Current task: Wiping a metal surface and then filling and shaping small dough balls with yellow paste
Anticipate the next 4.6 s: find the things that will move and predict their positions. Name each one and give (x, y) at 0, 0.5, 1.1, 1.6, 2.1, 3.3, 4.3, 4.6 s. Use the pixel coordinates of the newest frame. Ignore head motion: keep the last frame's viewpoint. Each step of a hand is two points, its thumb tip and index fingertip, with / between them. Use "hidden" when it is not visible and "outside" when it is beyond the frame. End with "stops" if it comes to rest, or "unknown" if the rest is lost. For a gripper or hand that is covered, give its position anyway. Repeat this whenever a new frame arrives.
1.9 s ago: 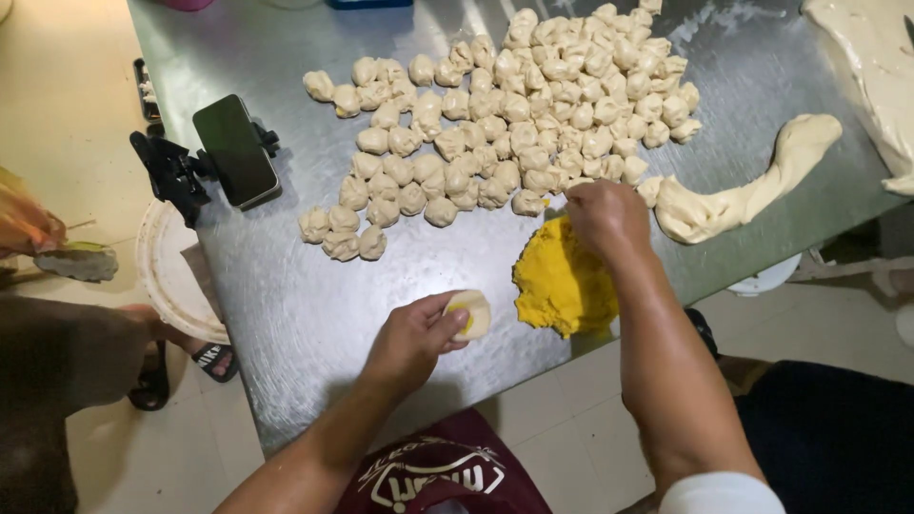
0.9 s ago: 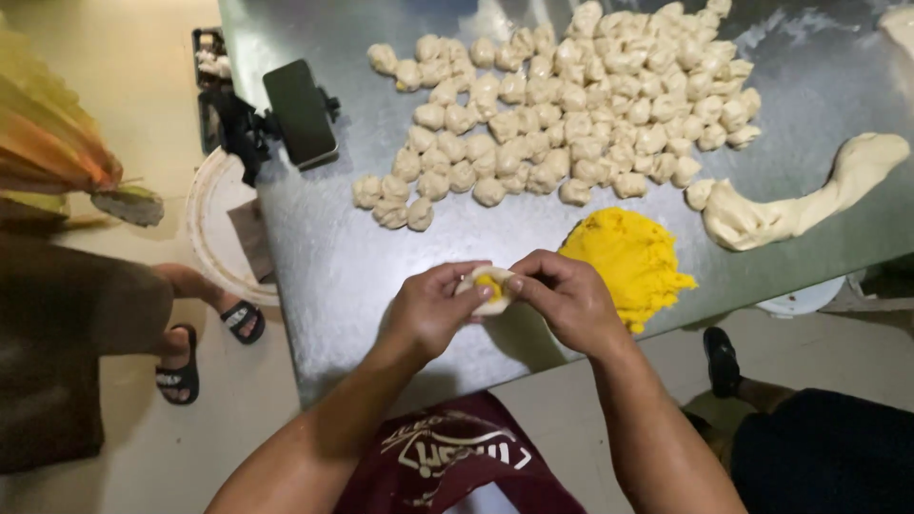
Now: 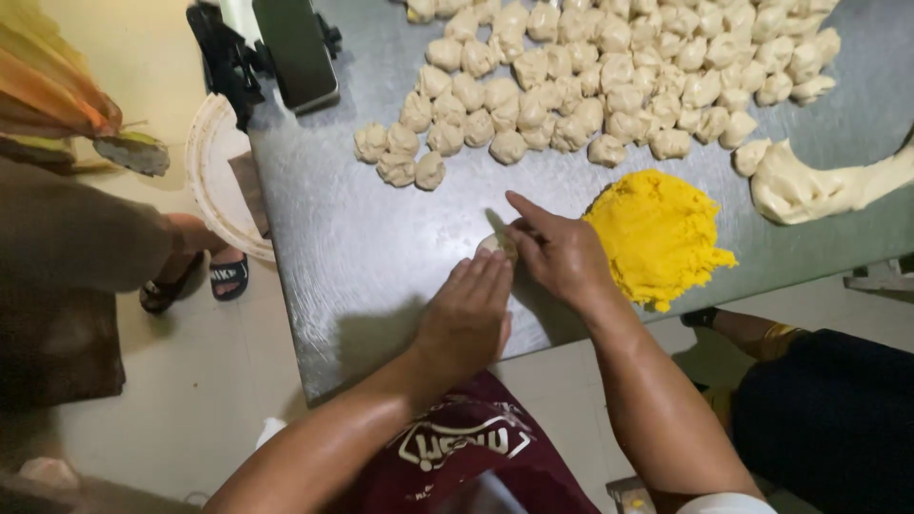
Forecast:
small dough ball: (496, 248) (485, 259) (483, 273) (490, 286) (492, 280) hidden hidden hidden
left hand: (504, 312)/(510, 264) (498, 360)/(512, 302) (455, 375)/(465, 314) (471, 358)/(465, 326) (479, 283)/(490, 259) (408, 275)/(405, 246) (394, 251)/(399, 235) (330, 291)/(338, 271)
right hand: (516, 239)/(508, 196) (475, 178)/(458, 150) (465, 334)/(473, 305) (505, 343)/(499, 321) (517, 276)/(507, 263) (431, 279)/(465, 222) outside (438, 249)/(450, 215)

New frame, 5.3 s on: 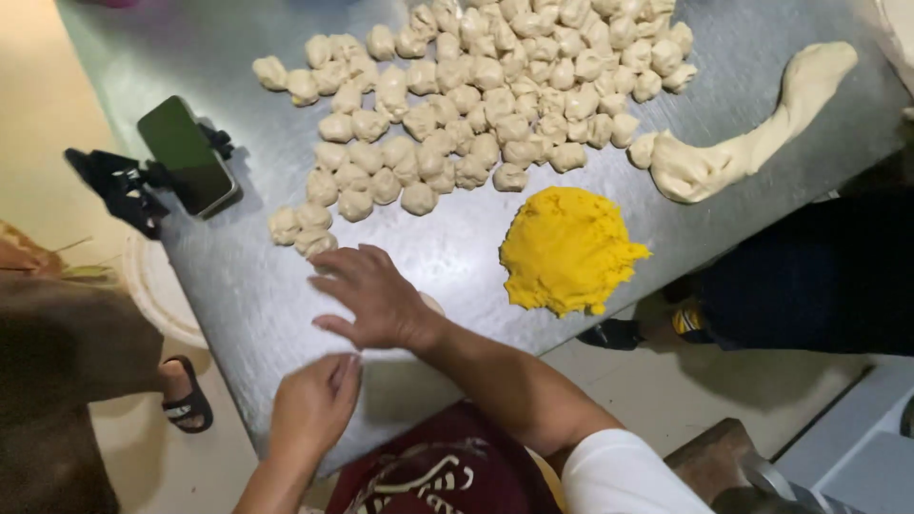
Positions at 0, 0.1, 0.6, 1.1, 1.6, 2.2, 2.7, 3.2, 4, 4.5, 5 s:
small dough ball: (430, 306) (417, 332) (408, 343) (449, 312) (459, 288) (408, 294) (446, 293) (423, 302) (433, 287) (429, 293) (435, 283)
pinch of yellow paste: hidden hidden hidden (447, 316) (454, 290) (393, 309) hidden hidden hidden hidden hidden
left hand: (356, 364)/(353, 375) (415, 337)/(387, 310) (409, 344)/(401, 324) (435, 306)/(439, 284) (435, 277)/(448, 260) (413, 335)/(391, 264) (426, 294)/(432, 282) (463, 368)/(443, 319) (409, 382)/(415, 337) (397, 392)/(404, 343) (425, 326)/(432, 298)
right hand: (318, 324)/(311, 282) (379, 247)/(369, 230) (593, 217)/(588, 205) (461, 324)/(441, 295) (605, 233)/(612, 217) (420, 344)/(409, 308) (447, 306)/(446, 251) (377, 250)/(364, 227) (427, 350)/(425, 327) (422, 388)/(428, 347) (441, 320)/(436, 302)

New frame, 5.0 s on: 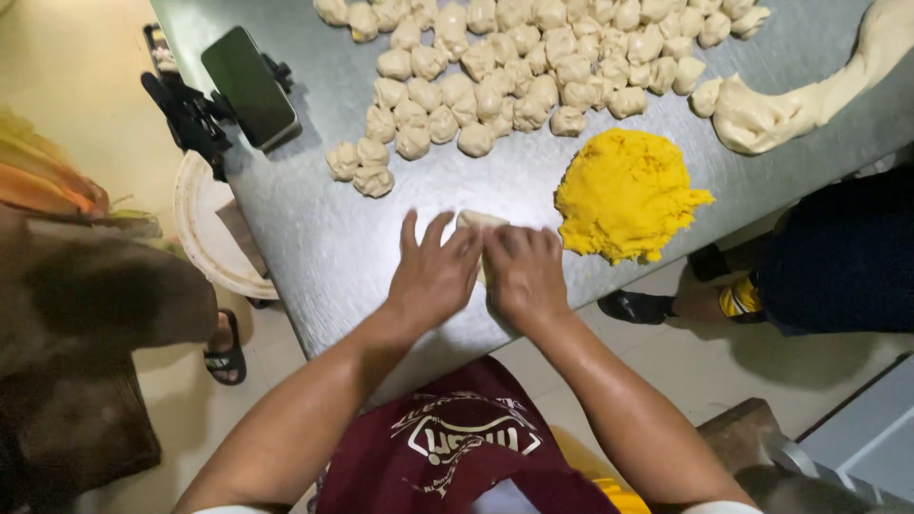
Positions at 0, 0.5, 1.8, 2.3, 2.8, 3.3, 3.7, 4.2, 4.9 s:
small dough ball: (481, 228) (471, 249) hidden (485, 301) hidden hidden hidden hidden hidden
small dough ball: (373, 180) (373, 180) (373, 180) (373, 180) (373, 180) (373, 180) (440, 277) (429, 290) (479, 283)
left hand: (476, 263)/(482, 238) (465, 300)/(465, 266) (376, 270)/(373, 251) (364, 278)/(368, 265) (344, 239)/(327, 254) (305, 309)/(296, 285) (286, 361)/(280, 342) (415, 300)/(403, 282) (496, 280)/(495, 265)
right hand: (490, 261)/(485, 243) (473, 283)/(467, 274) (405, 210)/(432, 148) (473, 315)/(480, 296) outside (401, 218)/(393, 199) (442, 271)/(446, 262) (418, 218)/(411, 192) (704, 203)/(704, 187)

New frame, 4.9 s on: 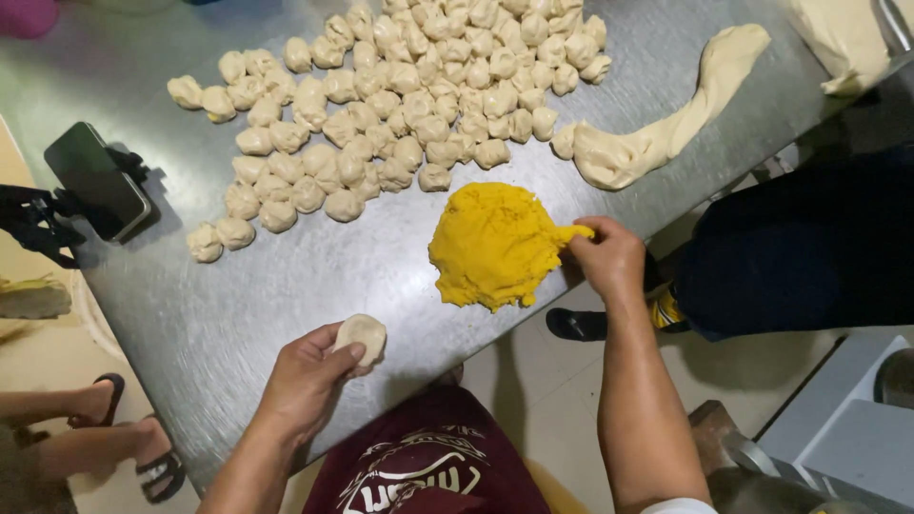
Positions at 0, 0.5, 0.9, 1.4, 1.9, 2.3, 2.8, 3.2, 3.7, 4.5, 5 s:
small dough ball: (360, 343) (348, 333) (362, 322) (402, 289) (367, 295) (358, 284) (363, 291) (374, 283) (367, 285) (371, 280) (371, 306)
pinch of yellow paste: (576, 233) (565, 238) (491, 280) (390, 288) hidden hidden hidden hidden hidden hidden hidden
left hand: (362, 344)/(368, 325) (335, 338)/(343, 319) (333, 325)/(348, 304) (391, 291)/(389, 253) (343, 309)/(333, 282) (359, 350)/(341, 301) (401, 385)/(368, 325) (353, 363)/(357, 318) (347, 378)/(345, 340) (345, 316)/(349, 286) (349, 350)/(348, 308)
right hand: (575, 237)/(575, 221) (563, 240)/(576, 224) (486, 288)/(497, 253) (404, 274)/(393, 252) (367, 299)/(358, 287) (369, 289)/(347, 252) (285, 238)/(278, 197) (366, 347)/(366, 317) (367, 356)/(368, 330) (369, 298)/(362, 285) (366, 323)/(358, 310)

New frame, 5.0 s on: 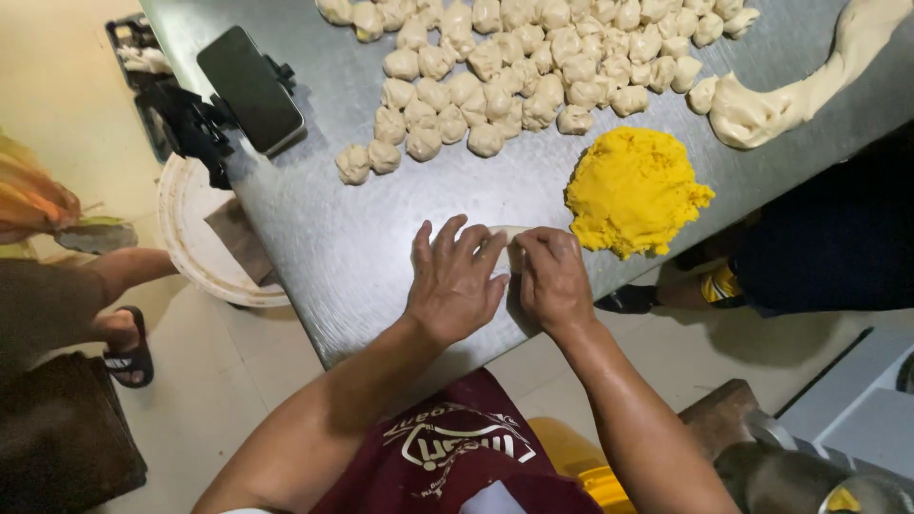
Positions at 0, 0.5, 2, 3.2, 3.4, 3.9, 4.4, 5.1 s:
small dough ball: (353, 163) (353, 163) hidden (339, 145) (466, 256) (455, 281) (434, 289) (459, 281)
pinch of yellow paste: hidden hidden hidden hidden hidden hidden (706, 199) (735, 196)
left hand: (503, 280)/(501, 238) (438, 266)/(433, 247) (357, 262)/(344, 260) (308, 379)/(317, 362) (261, 412)/(269, 399) (422, 315)/(402, 298) (446, 297)/(454, 278) (472, 281)/(464, 265)
right hand: (522, 253)/(512, 241) (462, 235)/(482, 190) outside (338, 148)/(327, 135) (440, 261)/(444, 248) (430, 232)/(420, 198) (725, 209)/(728, 195) (722, 204)/(748, 176)

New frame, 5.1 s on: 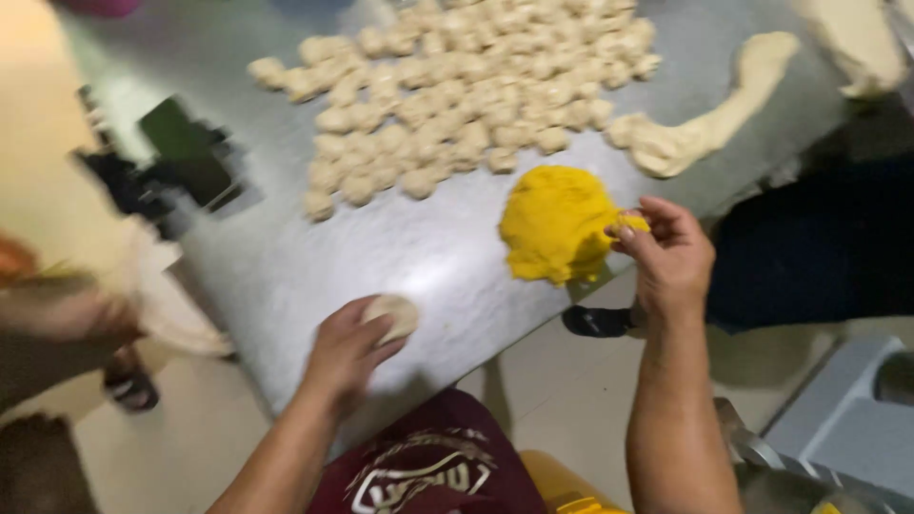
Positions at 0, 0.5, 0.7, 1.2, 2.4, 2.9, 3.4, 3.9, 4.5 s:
small dough ball: (391, 317) (391, 327) (384, 290) (442, 262) (435, 262) (425, 274) (437, 264) (428, 270) (425, 288)
pinch of yellow paste: (631, 224) (395, 325) (381, 292) hidden hidden hidden hidden hidden hidden
left hand: (392, 316)/(390, 301) (392, 327)/(395, 289) (399, 313)/(381, 259) (430, 263)/(433, 256) (421, 336)/(425, 296) (415, 349)/(411, 311) (437, 255)/(436, 220) (423, 303)/(428, 268) (418, 344)/(418, 309)
right hand: (620, 232)/(641, 206) (420, 308)/(412, 294) (409, 310)/(398, 288) (442, 268)/(445, 235) (435, 324)/(437, 295) (433, 325)/(433, 308) (450, 258)/(454, 233) (438, 288)/(435, 271) (434, 303)/(429, 296)

